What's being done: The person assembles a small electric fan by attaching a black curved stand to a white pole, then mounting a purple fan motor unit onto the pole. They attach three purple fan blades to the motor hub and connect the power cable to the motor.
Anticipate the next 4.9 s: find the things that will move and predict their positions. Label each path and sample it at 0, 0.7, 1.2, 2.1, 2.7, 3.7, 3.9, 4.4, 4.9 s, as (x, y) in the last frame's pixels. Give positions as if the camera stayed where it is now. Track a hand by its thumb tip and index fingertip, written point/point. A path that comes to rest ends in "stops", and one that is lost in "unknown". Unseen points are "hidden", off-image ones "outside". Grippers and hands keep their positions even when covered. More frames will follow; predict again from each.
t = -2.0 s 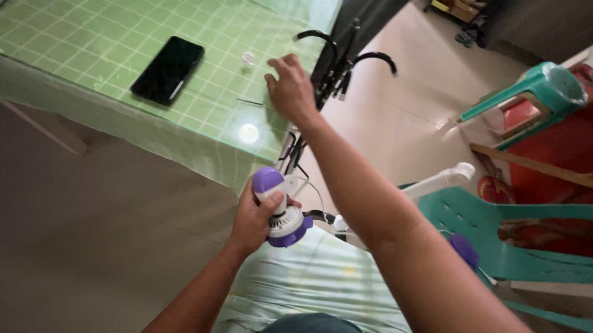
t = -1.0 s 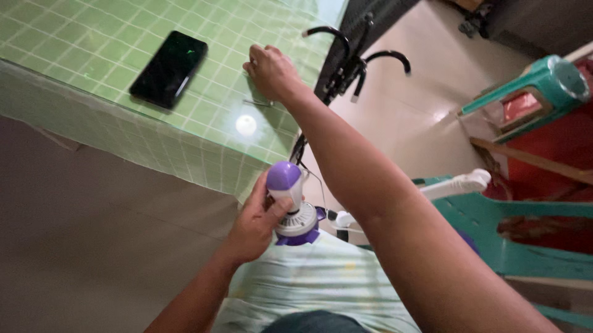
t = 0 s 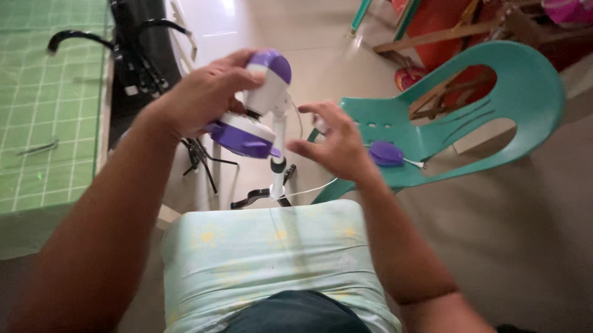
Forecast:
purple and white fan motor unit: (254, 109) (271, 106) (286, 86) (269, 145) (254, 155) (253, 151) (257, 149) (252, 153) (255, 154)
white fan pole with black base: (279, 159) (279, 159) (276, 162) (272, 198) hidden (267, 193) stops
left hand: (256, 76)/(268, 65) (242, 67)/(254, 75) (251, 59)/(272, 92) (255, 104)/(255, 103) (238, 118)/(253, 110) (236, 114)/(251, 105) (248, 112)/(255, 108) (237, 120)/(244, 108) (241, 121)/(247, 114)
right hand: (294, 142)/(302, 120) (250, 98)/(244, 88) (266, 129)/(267, 120) (249, 154)/(268, 133) (250, 155)/(266, 143) (279, 135)/(272, 137) (275, 138)/(267, 139) (269, 140)/(262, 138) (274, 140)/(263, 141)

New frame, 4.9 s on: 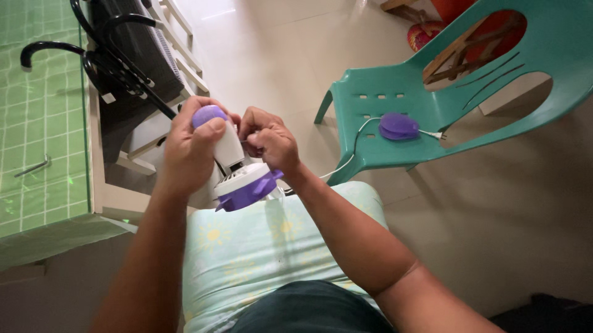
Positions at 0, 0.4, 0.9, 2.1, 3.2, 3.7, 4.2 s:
purple and white fan motor unit: (233, 161) (250, 171) (245, 159) (192, 191) (192, 191) (210, 180) (206, 184)
left hand: (216, 124)/(224, 114) (227, 132)/(240, 121) (227, 116)/(243, 108) (199, 232)/(157, 216) (200, 151)/(199, 148) (210, 151)/(206, 146) (216, 160)/(207, 152)
right hand: (260, 139)/(248, 141) (260, 134)/(260, 138) (259, 128)/(254, 121) (246, 188)/(235, 147) (255, 120)/(248, 107) (256, 128)/(258, 115) (251, 140)/(248, 123)

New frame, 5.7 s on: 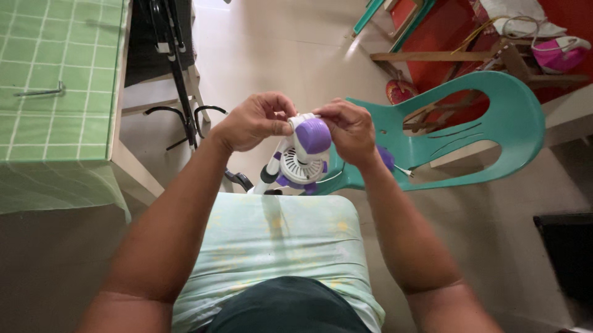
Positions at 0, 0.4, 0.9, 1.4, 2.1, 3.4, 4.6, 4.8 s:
purple and white fan motor unit: (306, 151) (307, 151) (311, 147) (315, 145) (314, 147) (318, 144) (308, 153) (306, 154)
left hand: (291, 129)/(294, 117) (289, 124)/(292, 113) (289, 120)/(292, 113) (290, 118)/(294, 110) (290, 118)/(294, 110) (297, 113)/(310, 105) (296, 115)/(315, 120) (295, 116)/(316, 120)
right hand: (320, 120)/(316, 113) (323, 117)/(318, 123) (321, 117)/(319, 105) (320, 117)/(313, 127) (321, 112)/(315, 119) (337, 105)/(331, 103) (324, 120)/(322, 140) (337, 125)/(332, 127)

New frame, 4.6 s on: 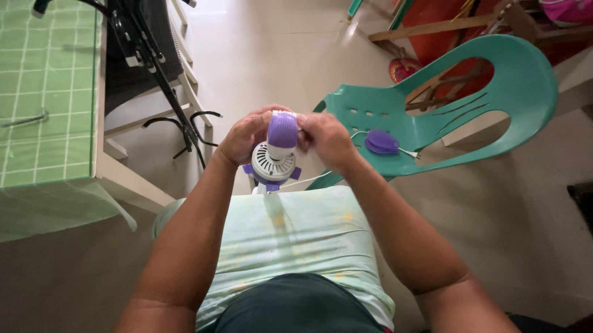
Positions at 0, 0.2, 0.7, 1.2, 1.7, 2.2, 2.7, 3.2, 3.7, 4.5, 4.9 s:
right hand: (298, 114)/(298, 135) (309, 118)/(307, 120) (309, 115)/(307, 119) (303, 122)/(306, 121) (299, 128)/(299, 114) (300, 122)/(301, 122) (302, 118)/(302, 131) (298, 122)/(300, 118) (300, 128)/(303, 118) (299, 123)/(306, 121) (305, 112)/(306, 130)

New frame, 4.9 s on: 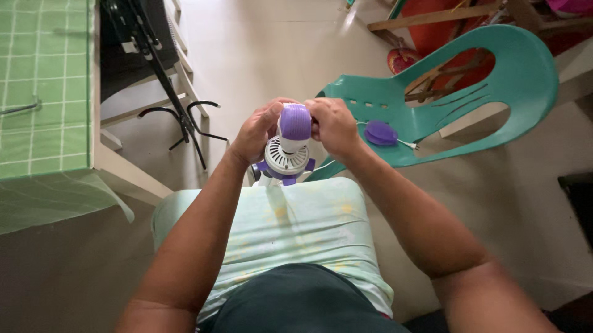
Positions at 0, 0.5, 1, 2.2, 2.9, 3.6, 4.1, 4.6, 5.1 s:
purple and white fan motor unit: (290, 143) (289, 141) (302, 127) (333, 85) (333, 85) (333, 85) (317, 86) stops
translucent purple fan blade: hidden hidden hidden (367, 135) (402, 116) (418, 3) outside outside outside
left hand: (275, 104)/(298, 106) (271, 100)/(295, 103) (268, 96)/(299, 105) (333, 168)/(343, 147) (389, 163)/(395, 118) (377, 90)/(358, 10) (348, 99)/(317, 34) (349, 105)/(311, 18) (347, 104)/(305, 14)
right hand: (307, 104)/(308, 122) (309, 163)/(311, 132) (293, 167)/(320, 130) (369, 149)/(371, 132) (398, 128)/(401, 129) (384, 43)/(386, 31) (361, 18)/(353, 16) (349, 21)/(343, 18) (353, 20)/(347, 16)

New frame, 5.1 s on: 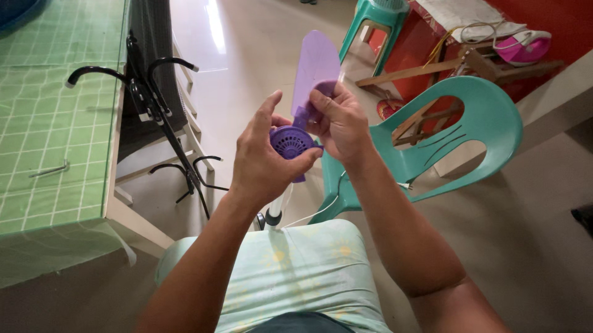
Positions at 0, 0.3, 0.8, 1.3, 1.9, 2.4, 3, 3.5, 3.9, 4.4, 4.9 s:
purple and white fan motor unit: (291, 145) (291, 145) (291, 143) (277, 149) (277, 149) (277, 149) (277, 149) (272, 153) (280, 154) (283, 148) (281, 147)
translucent purple fan blade: (316, 76) (314, 78) (315, 76) (314, 94) (314, 94) (314, 94) (314, 94) (310, 89) (337, 175) stops
translucent purple fan blade: hidden hidden hidden hidden (353, 182) (360, 178) (388, 136) (377, 67) (355, 70) (339, 98) (344, 89)
left hand: (318, 154)/(278, 91) (317, 155)/(277, 90) (317, 150)/(280, 87) (348, 178)/(342, 135) (354, 194)/(349, 175) (354, 200)/(349, 186) (362, 169)/(366, 149) (278, 168)/(242, 138) (282, 151)/(288, 124) (303, 155)/(292, 127) (301, 155)/(290, 128)
right hand: (319, 90)/(315, 87) (319, 91)/(315, 87) (309, 102)/(306, 97) (355, 133)/(348, 129) (354, 198)/(359, 181) (365, 183)/(370, 184) (386, 161)/(386, 139) (368, 98)/(376, 82) (347, 100)/(373, 74) (337, 116)/(337, 103) (336, 110)/(339, 94)

